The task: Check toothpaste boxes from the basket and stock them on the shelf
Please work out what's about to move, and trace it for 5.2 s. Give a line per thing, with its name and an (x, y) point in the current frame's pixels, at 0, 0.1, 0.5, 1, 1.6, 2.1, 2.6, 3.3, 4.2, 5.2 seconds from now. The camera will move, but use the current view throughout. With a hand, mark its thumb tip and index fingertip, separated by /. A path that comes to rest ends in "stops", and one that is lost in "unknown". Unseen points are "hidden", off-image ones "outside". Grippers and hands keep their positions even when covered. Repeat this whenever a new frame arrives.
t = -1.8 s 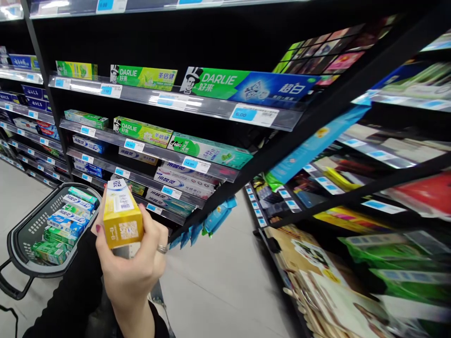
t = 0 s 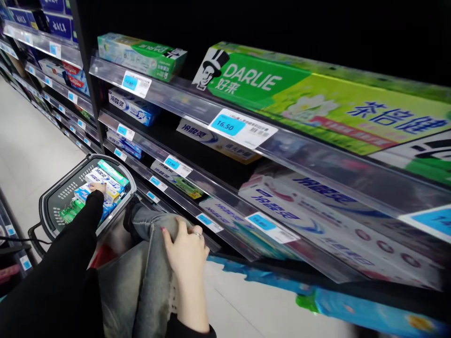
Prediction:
blue and white toothpaste box: (132, 107) (132, 107) (132, 107) (122, 117) (104, 136) hidden hidden hidden hidden hidden
left hand: (107, 177)/(104, 177) (109, 179)/(103, 177) (132, 132)/(131, 121) unknown

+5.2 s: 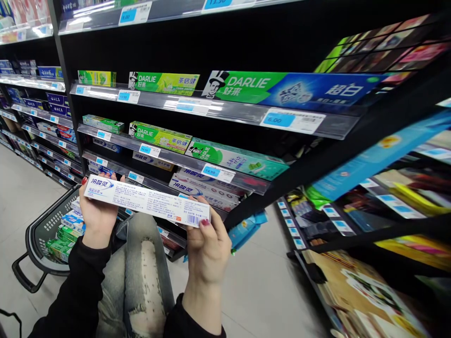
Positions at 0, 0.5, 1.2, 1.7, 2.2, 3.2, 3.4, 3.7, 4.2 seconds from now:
blue and white toothpaste box: (147, 201) (148, 199) (178, 230) (193, 218) (192, 221) (139, 221) (127, 203) (130, 206) (133, 211)
left hand: (86, 177)/(99, 177) (79, 185)/(104, 175) (194, 256)/(178, 211) (166, 224)/(169, 201) (143, 210)/(154, 201) (117, 191)/(138, 187) (96, 192)/(121, 178) (93, 205)/(108, 174) (90, 213)/(107, 176)

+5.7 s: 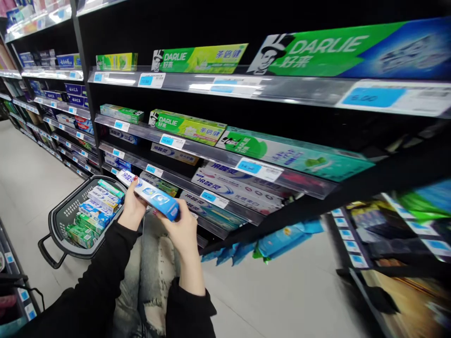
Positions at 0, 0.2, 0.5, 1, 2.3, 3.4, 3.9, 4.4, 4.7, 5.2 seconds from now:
yellow and white toothpaste box: (104, 196) (104, 196) hidden hidden (109, 193) (147, 203) (146, 203) (146, 204) (146, 203) (106, 220)
blue and white toothpaste box: (148, 193) (136, 206) (119, 205) (99, 203) stops
left hand: (136, 180)/(140, 179) (126, 189)/(133, 192) unknown
right hand: (156, 209)/(165, 201) (143, 222)/(147, 205) (144, 220)/(144, 212) (145, 217)/(145, 213) (145, 216)/(146, 214) (139, 215)/(143, 211) (138, 214)/(143, 209) (138, 215)/(142, 207) (138, 214)/(143, 208) (126, 221)/(129, 215)

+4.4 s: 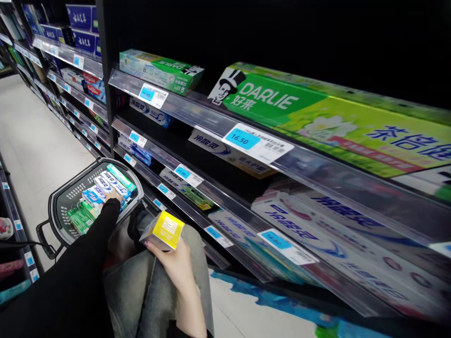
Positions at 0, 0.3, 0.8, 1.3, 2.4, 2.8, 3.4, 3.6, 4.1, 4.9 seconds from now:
yellow and white toothpaste box: (163, 231) (163, 230) (105, 225) (78, 217) stops
blue and white toothpaste box: (150, 112) (150, 112) (150, 112) (150, 112) hidden hidden (118, 130) (125, 161) outside outside
left hand: (123, 195)/(119, 191) (130, 207)/(125, 198) (108, 230)/(106, 223) (94, 217)/(89, 214) unknown
right hand: (147, 240)/(155, 224) (148, 239)/(155, 225) (129, 239)/(134, 226) (131, 244)/(132, 235) (135, 242)/(137, 230) (135, 240)/(138, 227) (131, 244)/(131, 234) (141, 237)/(140, 227) unknown

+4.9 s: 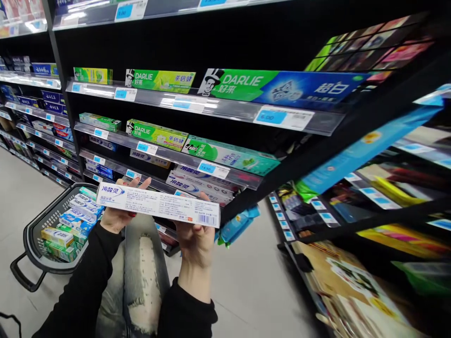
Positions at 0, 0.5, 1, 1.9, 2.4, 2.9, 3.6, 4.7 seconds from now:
blue and white toothpaste box: (158, 205) (157, 207) (156, 202) (155, 201) (140, 202) (136, 192) (143, 198) (147, 197)
left hand: (140, 207)/(137, 178) (125, 191)/(134, 179) (137, 208)/(127, 185) (131, 212)/(120, 185) (147, 222)/(139, 182) (117, 193)/(124, 170) (117, 201)/(122, 171) (109, 183)/(117, 168)
right hand: (191, 219)/(201, 192) (195, 221)/(203, 191) (190, 216)/(202, 192) (190, 216)/(200, 191) (176, 203)/(169, 199) (177, 207)/(168, 200) (191, 219)/(185, 194) (194, 205)/(183, 204)

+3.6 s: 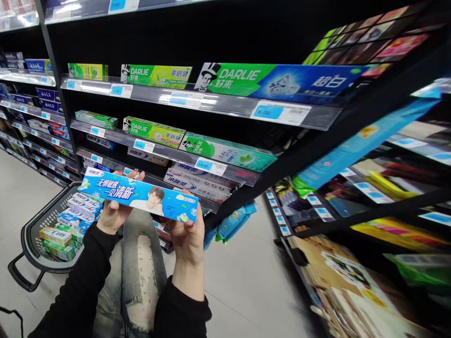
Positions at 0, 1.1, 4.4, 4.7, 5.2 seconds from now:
blue and white toothpaste box: (138, 195) (142, 194) hidden (78, 213) (78, 213)
blue and white toothpaste box: hidden hidden (107, 144) (101, 145) (115, 172)
left hand: (111, 200)/(117, 169) (104, 181)/(113, 166) (122, 144)/(121, 139) (101, 151)/(107, 150) (96, 180)/(89, 164)
right hand: (186, 216)/(182, 191) (190, 202)/(179, 201) (135, 207)/(136, 213) (135, 207)/(135, 212) (147, 200)/(144, 192)

